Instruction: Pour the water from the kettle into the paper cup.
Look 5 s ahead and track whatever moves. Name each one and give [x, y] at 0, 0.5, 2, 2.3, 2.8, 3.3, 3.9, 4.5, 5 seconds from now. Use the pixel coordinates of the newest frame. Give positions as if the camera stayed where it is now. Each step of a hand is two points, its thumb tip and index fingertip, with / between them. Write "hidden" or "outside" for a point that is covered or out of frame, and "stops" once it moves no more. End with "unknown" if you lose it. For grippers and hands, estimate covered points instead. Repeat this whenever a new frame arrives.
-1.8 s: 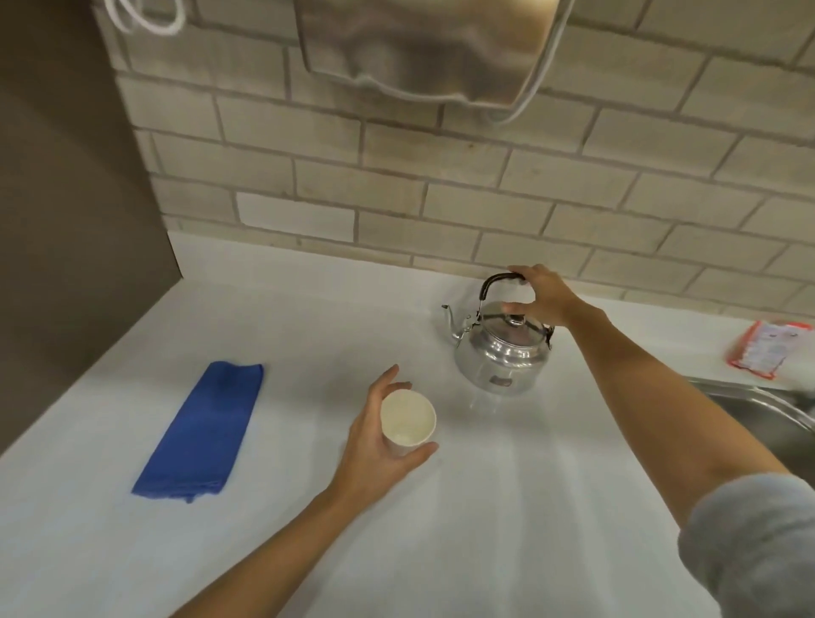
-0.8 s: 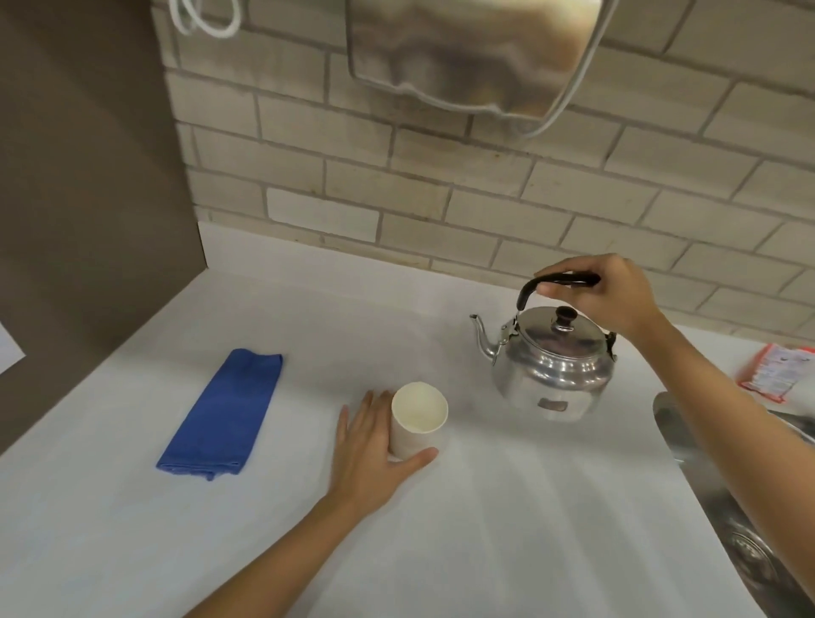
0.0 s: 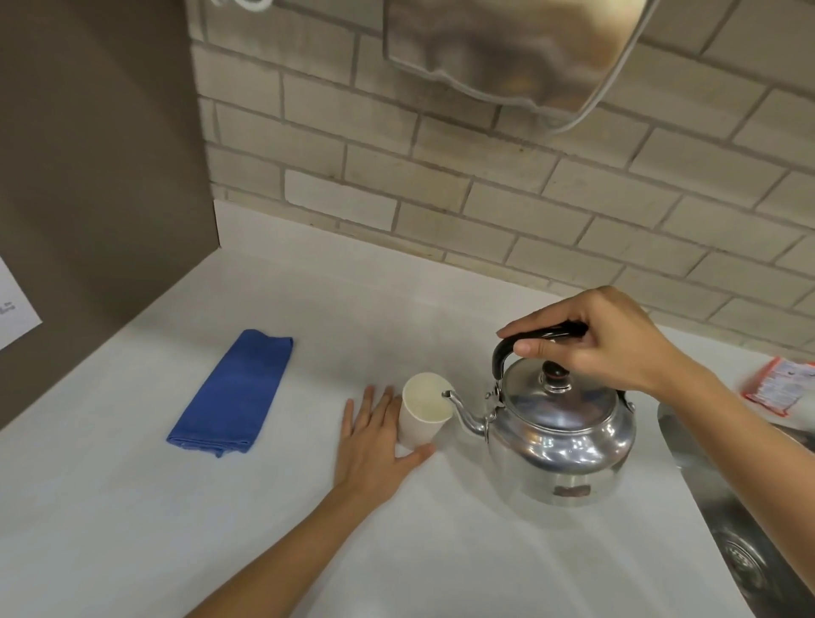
silver metal kettle with black handle: [560, 436] [567, 437] [576, 434] [574, 424] stops
right hand: [513, 351]/[503, 339] [505, 355]/[493, 343] [499, 347]/[486, 337] [495, 343]/[483, 331] [494, 343]/[482, 333] [492, 344]/[481, 332] stops

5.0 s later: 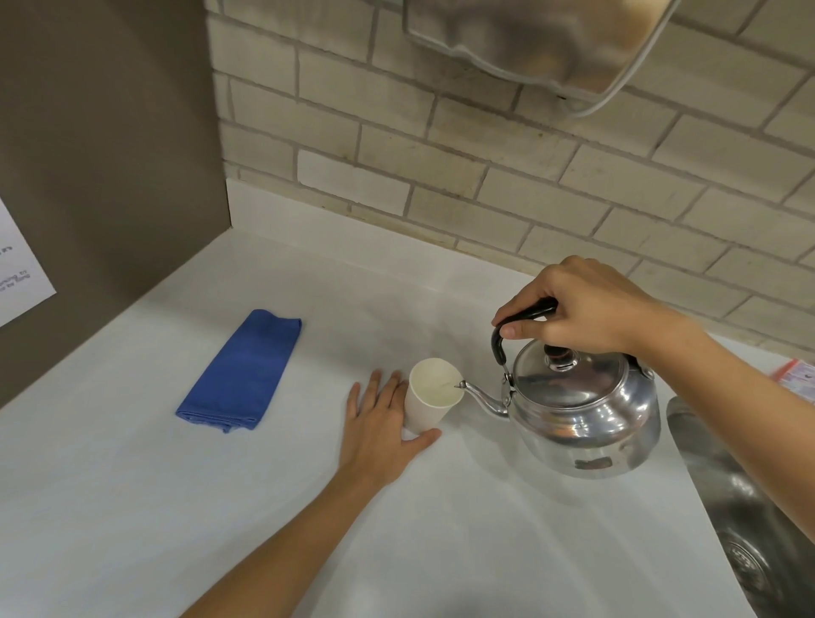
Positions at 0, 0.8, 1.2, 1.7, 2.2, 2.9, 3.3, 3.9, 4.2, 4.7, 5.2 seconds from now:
silver metal kettle with black handle: [583, 408] [585, 407] [585, 407] [584, 404] [586, 404] [587, 403] [591, 403] [595, 399] stops

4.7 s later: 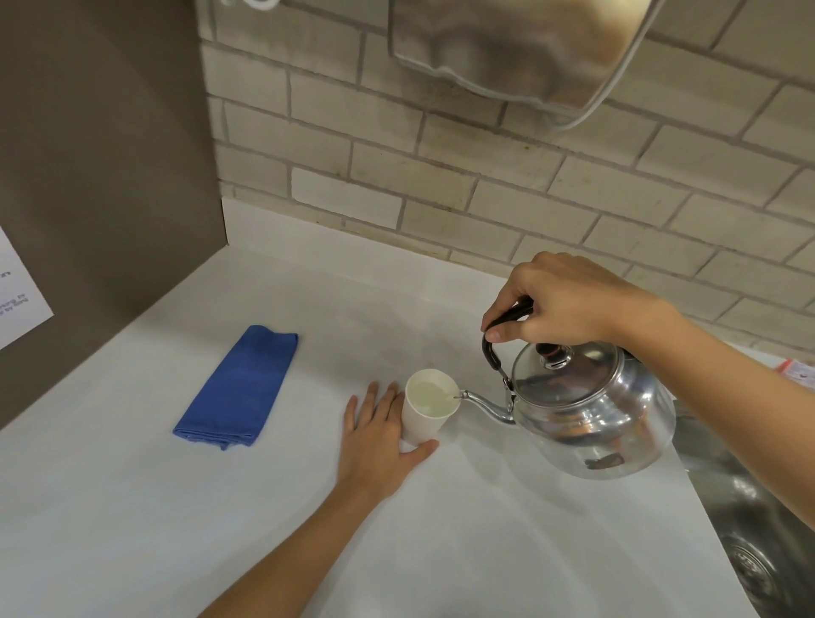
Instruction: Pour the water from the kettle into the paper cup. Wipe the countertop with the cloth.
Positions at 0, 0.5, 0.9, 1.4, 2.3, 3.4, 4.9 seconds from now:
silver metal kettle with black handle: [592, 405] [592, 402] [590, 398] [571, 414] [545, 353] stops
blue folded cloth: [241, 386] [241, 386] [241, 386] [241, 386] [241, 386] [241, 386] [356, 366]
left hand: [436, 438]/[401, 383] [435, 438]/[400, 383] [435, 438]/[400, 385] [435, 438]/[399, 384] [437, 437]/[405, 392] [226, 426]/[215, 391] [168, 440]/[187, 394]
right hand: [485, 333]/[477, 326] [482, 331]/[476, 325] [481, 325]/[474, 321] [504, 329]/[502, 324] [550, 298]/[561, 307] [295, 356]/[297, 328] [343, 342]/[365, 322]

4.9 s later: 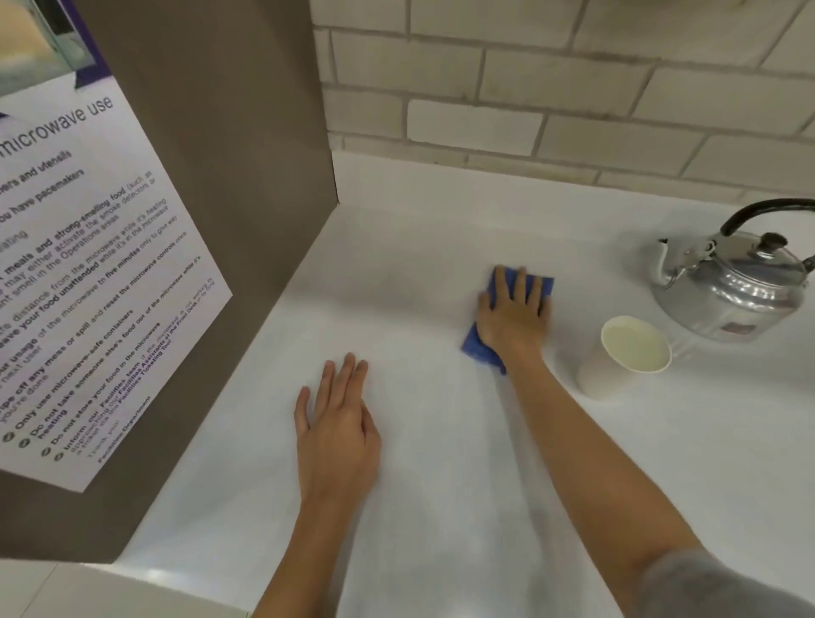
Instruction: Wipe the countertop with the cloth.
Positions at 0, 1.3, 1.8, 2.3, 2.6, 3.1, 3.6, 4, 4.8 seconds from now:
blue folded cloth: [508, 319] [456, 553] [561, 590] [744, 606] outside outside outside [770, 482] [726, 459]
left hand: [353, 407]/[358, 361] [350, 404]/[361, 362] [382, 455]/[395, 408] [512, 490]/[516, 437] [602, 503]/[596, 450] [640, 518]/[606, 466] [655, 523]/[646, 469] [637, 496]/[644, 472] [563, 427]/[538, 380]
right hand: [490, 294]/[507, 269] [417, 536]/[411, 469] [523, 561]/[513, 492] [702, 561]/[697, 495] [686, 590]/[679, 519] outside outside [732, 455]/[717, 407] [690, 430]/[684, 384]

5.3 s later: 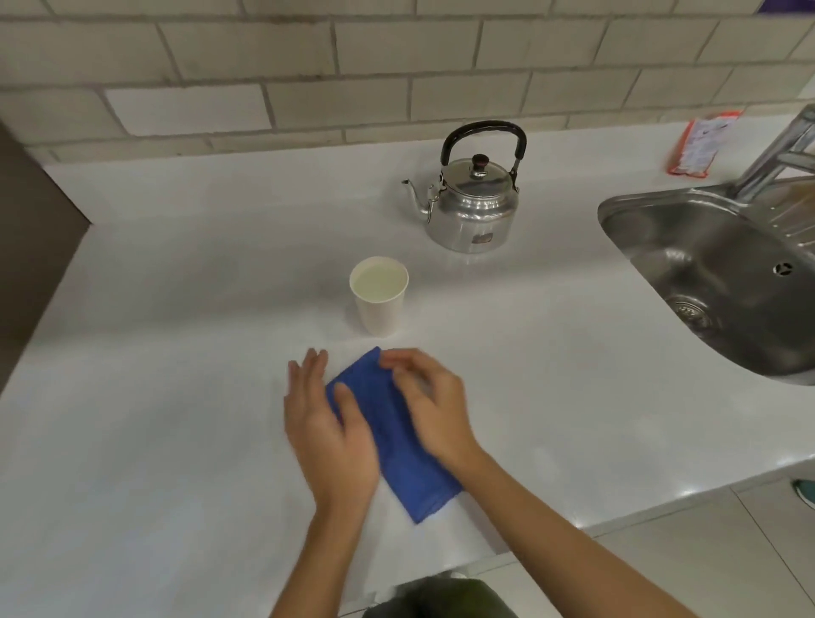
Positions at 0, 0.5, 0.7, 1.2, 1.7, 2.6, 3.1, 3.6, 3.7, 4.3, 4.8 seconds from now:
white paper cup: [379, 294] [380, 290] [383, 288] [465, 287] [484, 294] [484, 296] [485, 298] [486, 297] [485, 297] [485, 297] [405, 294]
blue folded cloth: [395, 433] [396, 431] [395, 433] [410, 393] [362, 310] [367, 315] [343, 296] [305, 356] [262, 328] [318, 394] [217, 352]
left hand: [335, 388]/[322, 355] [403, 397]/[360, 365] [401, 399]/[363, 362] [421, 362]/[397, 323] [365, 288]/[349, 259] [386, 297]/[375, 263] [363, 282]/[359, 252] [321, 337]/[312, 301] [279, 313]/[261, 282] [338, 376]/[326, 334] [239, 333]/[223, 300]
right hand: [400, 373]/[381, 354] [354, 319]/[387, 273] [355, 315]/[386, 275] [433, 306]/[464, 270] [454, 316]/[481, 281] [451, 326]/[477, 297] [452, 331]/[477, 303] [453, 333]/[476, 306] [453, 332]/[478, 305] [452, 327]/[478, 305] [378, 328]/[403, 300]

